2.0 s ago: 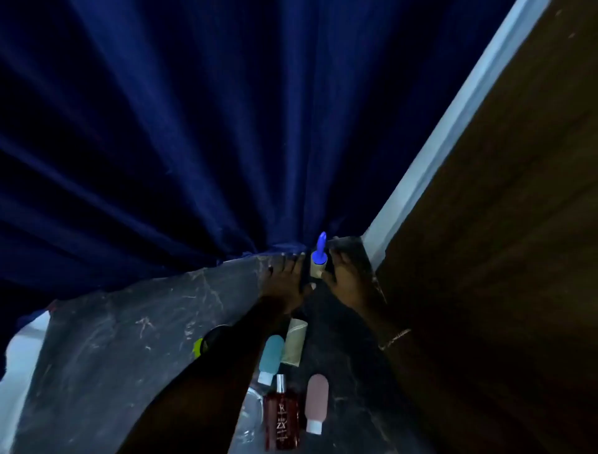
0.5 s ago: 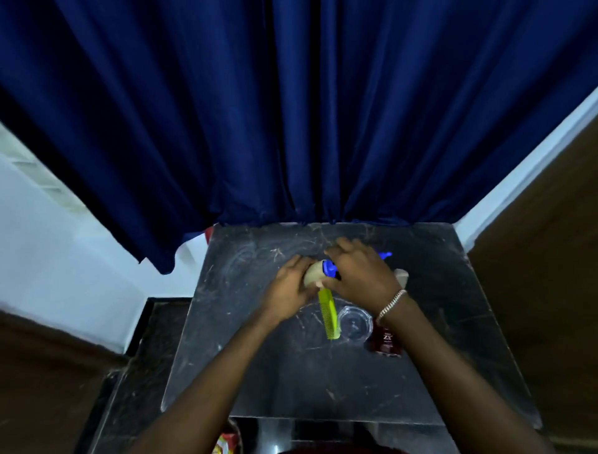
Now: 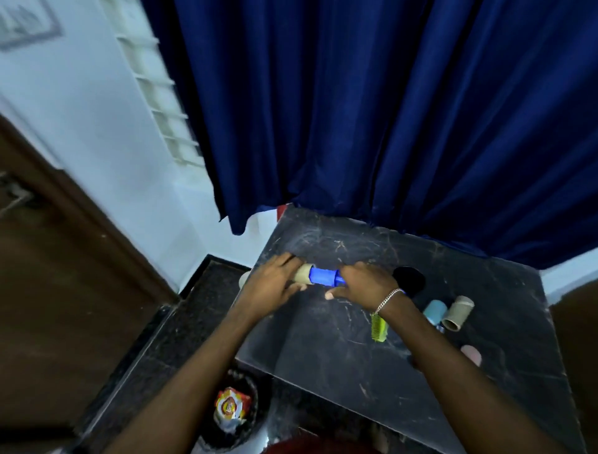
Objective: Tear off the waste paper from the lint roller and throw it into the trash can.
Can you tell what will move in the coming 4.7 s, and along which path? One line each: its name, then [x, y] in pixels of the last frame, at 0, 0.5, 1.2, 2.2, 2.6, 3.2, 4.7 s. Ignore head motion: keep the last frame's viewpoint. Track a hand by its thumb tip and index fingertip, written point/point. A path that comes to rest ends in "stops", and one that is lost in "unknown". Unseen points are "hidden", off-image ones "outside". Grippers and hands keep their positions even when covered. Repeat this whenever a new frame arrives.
blue lint roller handle: [329, 278] [267, 290] [184, 335] [202, 383] [215, 385] [217, 386] [330, 315]
beige paper roll with printed inside: [302, 273] [212, 306] [149, 383] [191, 420] [203, 411] [195, 410] hidden
left hand: [304, 285]/[303, 264] [219, 317]/[207, 298] [152, 376]/[144, 378] [193, 412]/[186, 422] [207, 405]/[196, 416] [198, 418]/[184, 415] [288, 330]/[272, 296]
right hand: [325, 295]/[340, 278] [271, 311]/[293, 303] [202, 351]/[205, 358] [213, 394]/[219, 397] [225, 397]/[228, 400] [228, 399]/[231, 397] [332, 334]/[334, 335]

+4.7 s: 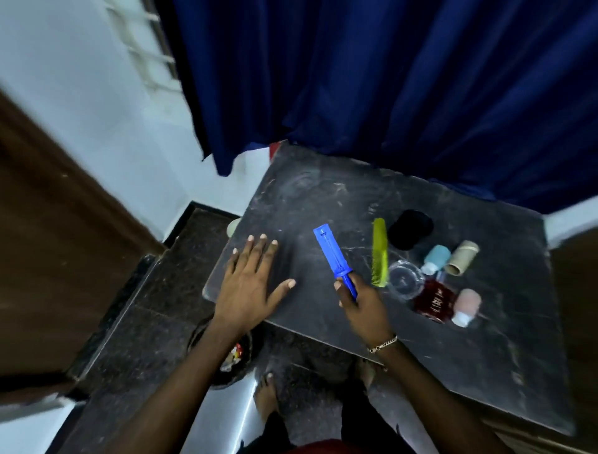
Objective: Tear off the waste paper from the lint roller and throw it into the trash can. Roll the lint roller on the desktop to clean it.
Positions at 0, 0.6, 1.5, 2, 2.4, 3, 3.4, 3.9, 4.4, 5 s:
blue lint roller handle: [336, 261] [498, 262] [546, 272] [569, 256] [545, 268] [513, 287] [503, 291] [497, 290] [502, 275] [539, 256]
cream lint roller refill roll: [462, 257] [462, 257] [472, 249] [507, 236] [482, 239] [471, 279] [474, 284] [468, 278] [474, 261] [537, 236]
left hand: [289, 278]/[270, 242] [468, 272]/[462, 238] [491, 257]/[464, 241] [515, 250]/[510, 227] [479, 251]/[493, 225] [471, 293]/[484, 263] [467, 294]/[482, 268] [462, 289]/[480, 264] [459, 269]/[487, 242] [461, 245]/[459, 207]
right hand: [338, 281]/[339, 283] [492, 288]/[493, 284] [542, 288]/[539, 287] [580, 280]/[578, 287] [577, 287]/[562, 281] [521, 293]/[521, 297] [506, 296]/[506, 295] [498, 294]/[498, 296] [514, 283]/[511, 291] [545, 268]/[536, 279]

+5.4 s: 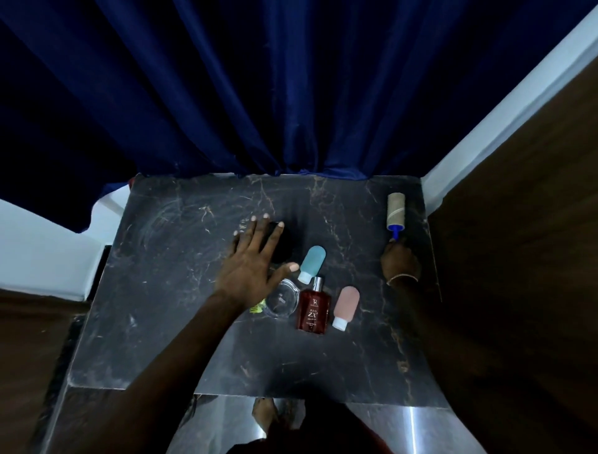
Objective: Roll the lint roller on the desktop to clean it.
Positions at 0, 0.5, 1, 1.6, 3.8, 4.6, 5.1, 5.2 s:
blue lint roller handle: [395, 230] [336, 232] [337, 230] [415, 222] [395, 225] [324, 233] [331, 233] [332, 233]
cream lint roller refill roll: [396, 210] [327, 213] [327, 210] [414, 201] [395, 204] [315, 213] [323, 212] [325, 212]
left hand: [293, 262]/[277, 221] [282, 254]/[262, 216] [287, 249]/[268, 212] [296, 247]/[280, 212] [289, 251]/[270, 216] [282, 256]/[263, 220] stops
right hand: [392, 241]/[403, 243] [339, 240]/[349, 238] [343, 235]/[352, 234] [416, 233]/[424, 237] [396, 235]/[401, 240] [328, 241]/[338, 243] unknown

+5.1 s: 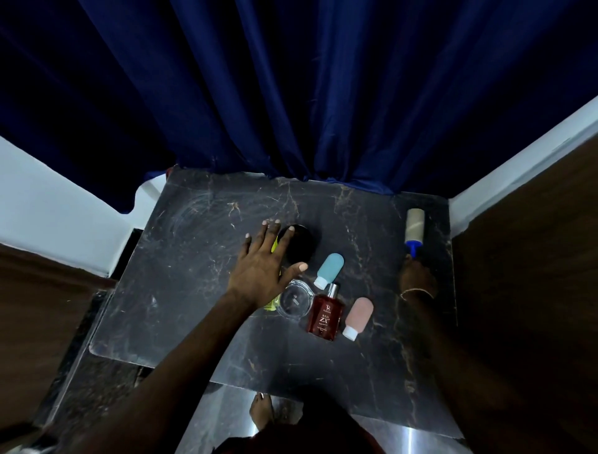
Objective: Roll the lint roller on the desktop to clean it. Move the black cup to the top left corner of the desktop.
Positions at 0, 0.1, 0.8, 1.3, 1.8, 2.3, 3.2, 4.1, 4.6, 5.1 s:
blue lint roller handle: [353, 242] [355, 243] [364, 244] [361, 235] [401, 222] [417, 198] [412, 192] stops
cream lint roller refill roll: [348, 222] [350, 222] [361, 223] [349, 214] [381, 224] [402, 213] stops
left hand: [303, 261]/[287, 226] [303, 261]/[289, 226] [312, 258]/[298, 223] [325, 255]/[322, 216] [382, 231]/[391, 207] [409, 214]/[408, 202] [401, 209]/[402, 195] [366, 247]/[355, 218] [288, 257]/[267, 228] [286, 266]/[277, 228]

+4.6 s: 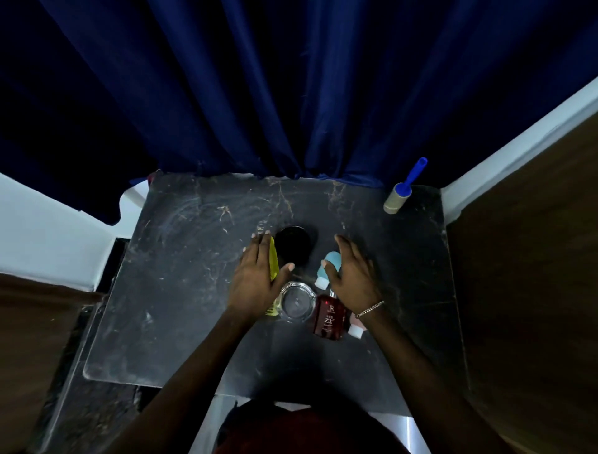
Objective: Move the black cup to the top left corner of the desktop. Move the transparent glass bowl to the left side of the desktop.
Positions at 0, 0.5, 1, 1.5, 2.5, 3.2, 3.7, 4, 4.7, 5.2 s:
black cup: [292, 245] [292, 246] [282, 247] [216, 233] [159, 199] [164, 200] stops
left hand: [289, 262]/[265, 233] [286, 269]/[273, 231] [274, 263]/[268, 233] [207, 251]/[199, 220] [149, 213]/[143, 190] [149, 223]/[130, 197] [175, 283]/[163, 256] [212, 294]/[203, 264] [284, 301]/[279, 276] [278, 299]/[276, 295]
right hand: [326, 260]/[339, 236] [294, 262]/[311, 231] [282, 264]/[293, 235] [220, 252]/[226, 221] [159, 211]/[169, 189] [164, 222]/[179, 182] [189, 287]/[209, 252] [224, 296]/[247, 265] [305, 307]/[315, 285] [316, 307]/[315, 292]

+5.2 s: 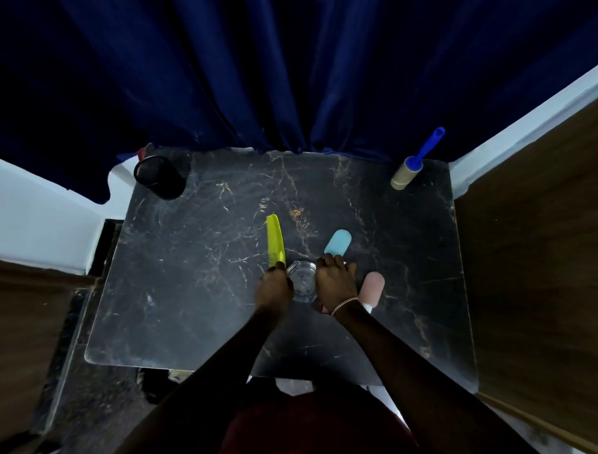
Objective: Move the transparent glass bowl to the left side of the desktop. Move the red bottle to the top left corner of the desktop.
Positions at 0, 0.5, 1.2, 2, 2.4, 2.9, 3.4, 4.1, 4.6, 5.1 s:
transparent glass bowl: [302, 281] [291, 279] [174, 261] [155, 233] stops
left hand: [285, 278]/[283, 274] [271, 278]/[271, 275] [153, 265]/[150, 265] [138, 236]/[135, 233] [135, 235]/[133, 233] [132, 237]/[132, 232] [121, 232]/[116, 227] [221, 274]/[218, 244] [307, 291]/[298, 268] [329, 292]/[328, 289]
right hand: [324, 285]/[323, 271] [310, 276]/[310, 266] [192, 257]/[196, 252] [172, 225]/[177, 222] [170, 223]/[173, 220] [168, 223]/[172, 220] [161, 230]/[174, 217] [244, 276]/[260, 248] [336, 298]/[340, 289] [346, 302]/[345, 287]

